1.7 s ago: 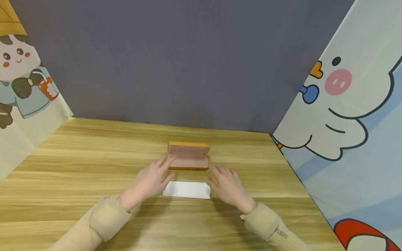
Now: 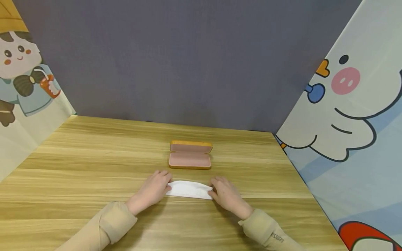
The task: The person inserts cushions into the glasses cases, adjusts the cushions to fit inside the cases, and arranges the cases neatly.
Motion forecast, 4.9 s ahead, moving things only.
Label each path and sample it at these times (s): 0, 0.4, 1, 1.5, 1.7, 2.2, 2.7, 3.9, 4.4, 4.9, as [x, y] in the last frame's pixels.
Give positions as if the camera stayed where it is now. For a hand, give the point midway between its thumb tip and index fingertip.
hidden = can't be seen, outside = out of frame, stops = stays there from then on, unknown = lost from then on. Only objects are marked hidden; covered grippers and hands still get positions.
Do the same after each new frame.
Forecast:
white folded cloth cushion: [190, 189] [190, 189] [191, 179] [192, 166] [192, 162] [191, 158] [190, 160] stops
left hand: [171, 188] [172, 186] [172, 175] [175, 163] [175, 159] [175, 154] [173, 155] [173, 155] [173, 151] [173, 146]
right hand: [210, 192] [211, 190] [213, 181] [213, 168] [213, 163] [210, 157] [209, 157] [210, 158] [211, 155] [211, 151]

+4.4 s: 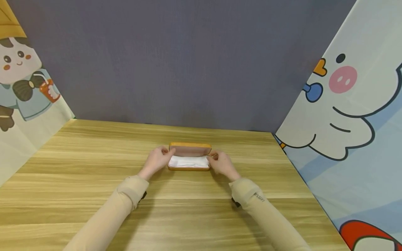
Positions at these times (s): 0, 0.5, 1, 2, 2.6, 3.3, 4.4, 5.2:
right hand: [210, 156] [210, 151] [210, 148] [209, 149] [209, 151] [209, 154] [209, 155] [208, 162]

